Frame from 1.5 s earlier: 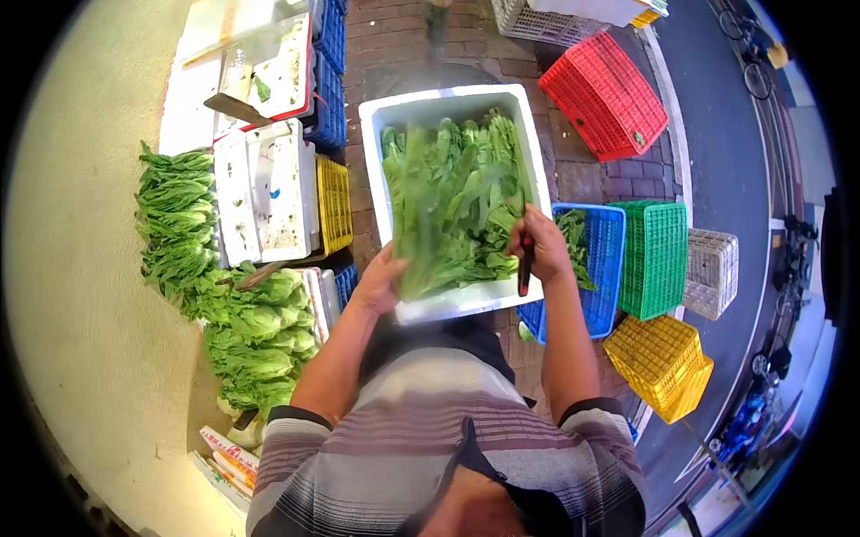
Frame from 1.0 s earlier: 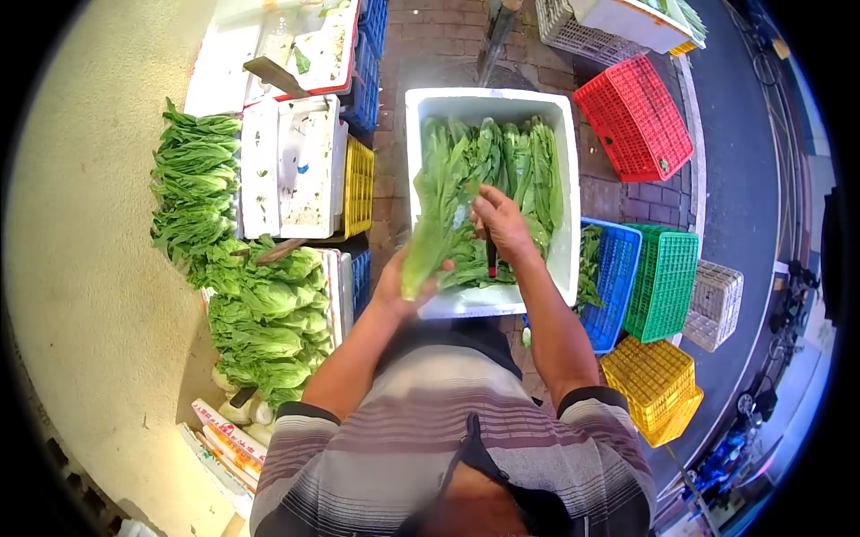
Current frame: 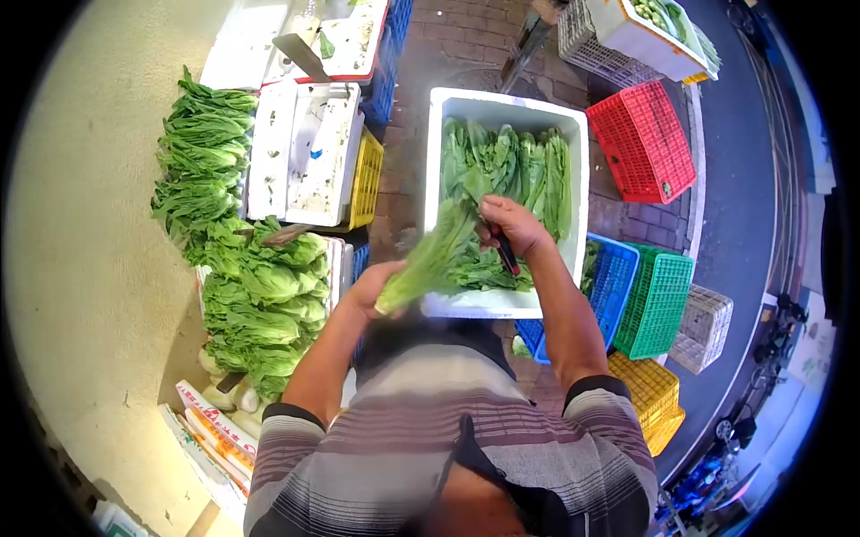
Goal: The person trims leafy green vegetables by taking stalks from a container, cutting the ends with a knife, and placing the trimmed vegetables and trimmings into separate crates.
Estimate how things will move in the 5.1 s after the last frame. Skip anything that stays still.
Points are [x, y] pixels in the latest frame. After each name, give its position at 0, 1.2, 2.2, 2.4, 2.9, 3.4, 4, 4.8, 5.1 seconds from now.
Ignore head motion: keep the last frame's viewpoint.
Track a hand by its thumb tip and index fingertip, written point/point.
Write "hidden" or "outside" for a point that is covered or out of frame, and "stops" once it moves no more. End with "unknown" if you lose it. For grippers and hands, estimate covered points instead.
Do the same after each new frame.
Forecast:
knife with red and black handle: [504, 250] [531, 265] [529, 284] [534, 300] [529, 286] [515, 261] [514, 270] [591, 323] [550, 356]
long-leaf lettuce stalk: [433, 255] [196, 106] [215, 98] [213, 94] [220, 85] [216, 97] stops
left hand: [399, 260]/[422, 272] [208, 97]/[212, 105] [217, 97]/[222, 114] [222, 96]/[216, 107] [226, 98]/[233, 77] [222, 101]/[218, 86] [229, 115]/[227, 101] [373, 153]/[377, 146] [472, 282]/[466, 268]
right hand: [481, 205]/[485, 218] [532, 233]/[530, 247] [543, 236]/[540, 243] [549, 254]/[548, 259] [538, 248]/[535, 257] [528, 218]/[523, 232] [526, 223]/[523, 233] [628, 302]/[612, 306] [575, 325]/[570, 331]

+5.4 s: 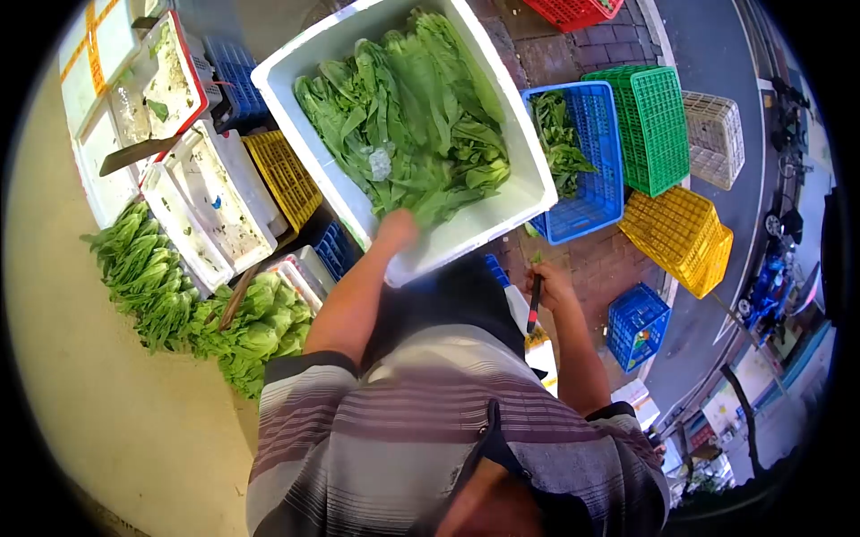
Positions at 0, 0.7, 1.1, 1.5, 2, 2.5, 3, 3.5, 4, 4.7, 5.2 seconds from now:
knife with red and black handle: [535, 295] [484, 241] [484, 250] [498, 239] [584, 214] [644, 270] [605, 248] [584, 235] [599, 274] [472, 245] [368, 214]
long-leaf lettuce stalk: [417, 150] [415, 155] [418, 164] [427, 163] [508, 157] [568, 168] [577, 144] [539, 135] [493, 111] [362, 150] [123, 261]
lettuce leaf with stem end: hidden hidden hidden hidden [583, 210] [670, 185] hidden hidden hidden hidden hidden
single narrow lettuce leaf: hidden hidden hidden hidden hidden hidden hidden [564, 203] [636, 178] hidden hidden
left hand: [417, 230]/[407, 226] [444, 194]/[456, 183] [450, 201]/[463, 187] [456, 196]/[469, 194] [534, 193]/[539, 186] [562, 242]/[560, 202] [580, 225]/[566, 177] [532, 184]/[535, 168] [506, 174]/[476, 145] [382, 178]/[395, 159] [146, 253]/[149, 236]
right hand: [534, 264]/[534, 264] [491, 259]/[508, 212] [485, 264]/[511, 207] [507, 248]/[514, 216] [583, 230]/[587, 199] [683, 243]/[689, 229] [595, 248]/[606, 231] [563, 233]/[564, 222] [621, 232]/[624, 221] [451, 209]/[446, 195] [337, 169]/[345, 175]

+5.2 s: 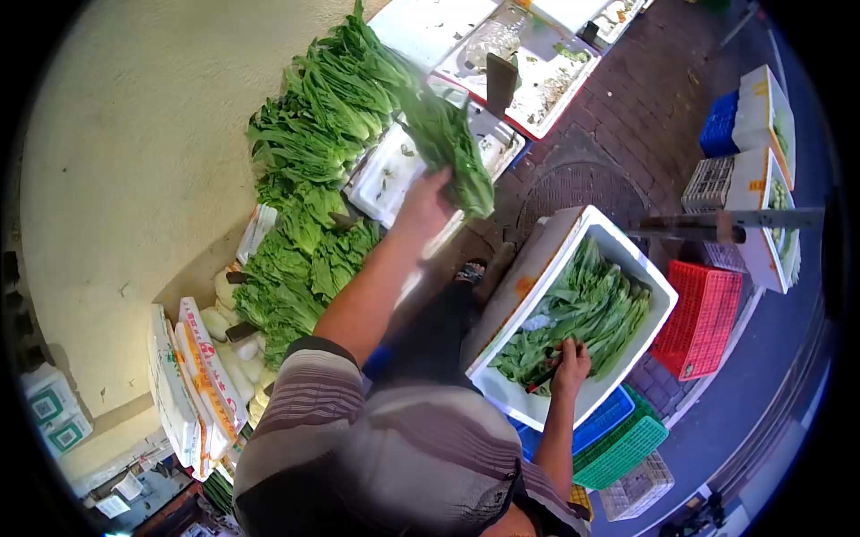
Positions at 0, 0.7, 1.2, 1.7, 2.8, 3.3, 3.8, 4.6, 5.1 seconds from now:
knife with red and black handle: [548, 372] [499, 180] [517, 191] [555, 255] [579, 446] [614, 272] [617, 287] [597, 433] [600, 448]
long-leaf lettuce stalk: [446, 145] [447, 139] [461, 150] [434, 122] [342, 95] [331, 102] stops
long-leaf lettuce stalk: hidden hidden hidden hidden [574, 307] [573, 299] [572, 305] [577, 342] [593, 362]
small lettuce leaf scrap: hidden hidden [509, 184] [622, 216] [619, 456] hidden hidden hidden hidden
left hand: [448, 167]/[455, 157] [453, 151]/[453, 141] [460, 157]/[462, 150] [440, 126]/[438, 117] [377, 87]/[362, 91] [533, 303]/[530, 298] [531, 326]/[528, 320] [600, 379]/[601, 379] [609, 408]/[608, 407]
right hand: [569, 339]/[565, 343] [492, 180]/[495, 175] [503, 185]/[507, 188] [583, 236]/[581, 242] [616, 446]/[609, 446] [609, 278]/[624, 274] [608, 299]/[617, 291] [583, 435]/[608, 427] [593, 451]/[619, 444]

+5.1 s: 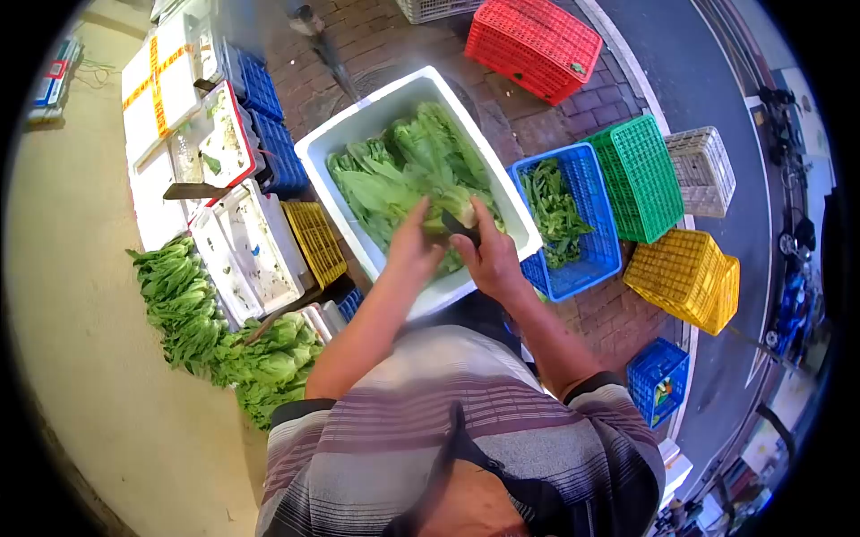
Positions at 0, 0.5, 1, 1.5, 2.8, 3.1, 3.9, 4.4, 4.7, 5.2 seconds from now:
knife with red and black handle: [461, 227] [495, 221] [583, 270] [534, 225] [432, 248] [410, 229] [421, 156] [403, 147] [425, 182] [470, 203]
long-leaf lettuce stalk: [414, 192] [429, 188] [450, 172] [467, 174] [230, 232] [165, 287] [183, 297] [179, 304] stops
long-leaf lettuce stalk: hidden hidden hidden hidden hidden hidden [402, 160] [402, 163] [405, 179] [402, 203]
left hand: [424, 199]/[438, 196] [448, 190]/[456, 192] [464, 186]/[469, 182] [479, 185]/[482, 183] [238, 237]/[239, 229] [167, 285]/[174, 284] [168, 299]/[181, 308] [217, 257]/[218, 256] [363, 192]/[359, 184] [416, 207]/[403, 175]
right hand: [457, 238]/[476, 197] [495, 232]/[499, 198] [634, 238]/[612, 231] [515, 226]/[527, 204] [406, 199]/[408, 199] [382, 188]/[388, 188] [407, 155]/[420, 161] [402, 157]/[413, 145] [414, 190]/[424, 173] [466, 207]/[467, 196]

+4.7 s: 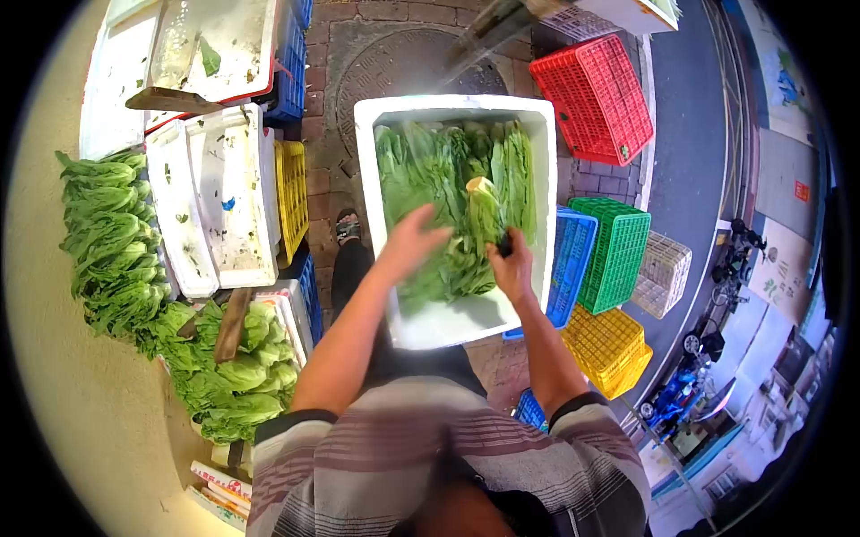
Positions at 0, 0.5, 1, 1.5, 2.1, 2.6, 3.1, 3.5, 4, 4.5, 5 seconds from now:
knife with red and black handle: [504, 244] [556, 310] [581, 366] [598, 379] [596, 380] [581, 401] [570, 377] [592, 380] [585, 354] [569, 356] [559, 346]
long-leaf lettuce stalk: [481, 226] [521, 306] [560, 352] [574, 367] [576, 372] [596, 377] [591, 364] [584, 355] [572, 302] [552, 289] [535, 297]
lettuce leaf with stem end: hidden hidden hidden hidden hidden [592, 355] [604, 336] hidden hidden hidden hidden
left hand: [446, 234]/[429, 206] [539, 323]/[533, 274] [562, 367]/[585, 335] [574, 384]/[599, 358] [575, 389]/[596, 364] [601, 393]/[609, 357] [597, 380]/[606, 336] [585, 380]/[589, 353] [547, 362]/[541, 347] [550, 330]/[542, 301] [549, 332]/[536, 305]
right hand: [490, 247]/[504, 231] [556, 319]/[552, 297] [578, 379]/[604, 343] [593, 387]/[604, 360] [596, 385]/[596, 367] [605, 371]/[601, 353] [604, 369]/[593, 357] [599, 376]/[600, 355] [577, 353]/[586, 340] [560, 353]/[571, 348] [555, 341]/[559, 340]

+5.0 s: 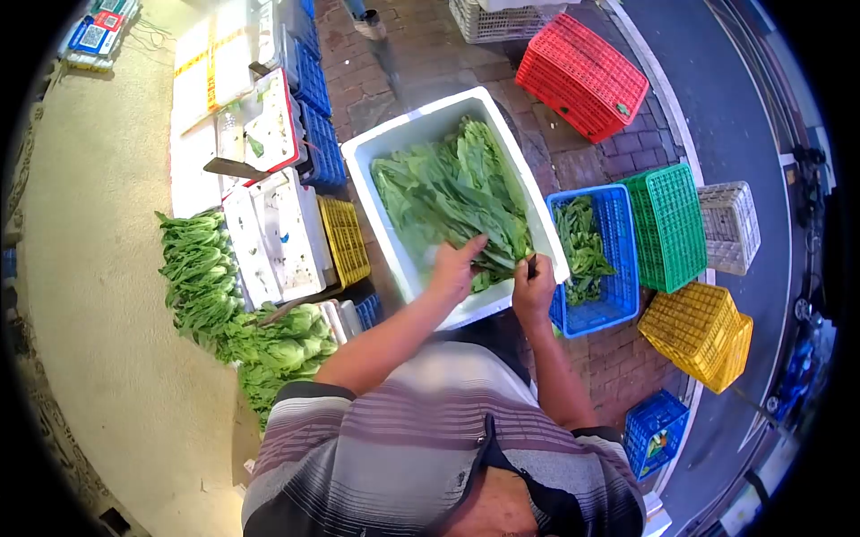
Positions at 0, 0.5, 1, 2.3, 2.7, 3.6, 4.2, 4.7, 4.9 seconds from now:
knife with red and black handle: [531, 267] [555, 275] [548, 322] [486, 269] [439, 283] [452, 273] [425, 253] [471, 131] [466, 137]
long-leaf lettuce stalk: [468, 215] [498, 221] [508, 202] [406, 207] [337, 230] [250, 198] [260, 195] stops
left hand: [482, 236]/[476, 224] [500, 242]/[494, 227] [502, 236]/[501, 215] [404, 228]/[427, 215] [356, 240]/[358, 230] [250, 192]/[256, 188] [264, 212]/[274, 211] [361, 225]/[367, 225] [370, 227]/[375, 227]
right hand: [523, 262]/[528, 261] [543, 266]/[544, 268] [578, 273]/[570, 268] [464, 269]/[476, 247] [414, 268]/[418, 249] [426, 241]/[436, 244] [423, 206]/[417, 215] [471, 141]/[482, 136] [469, 142]/[479, 137]

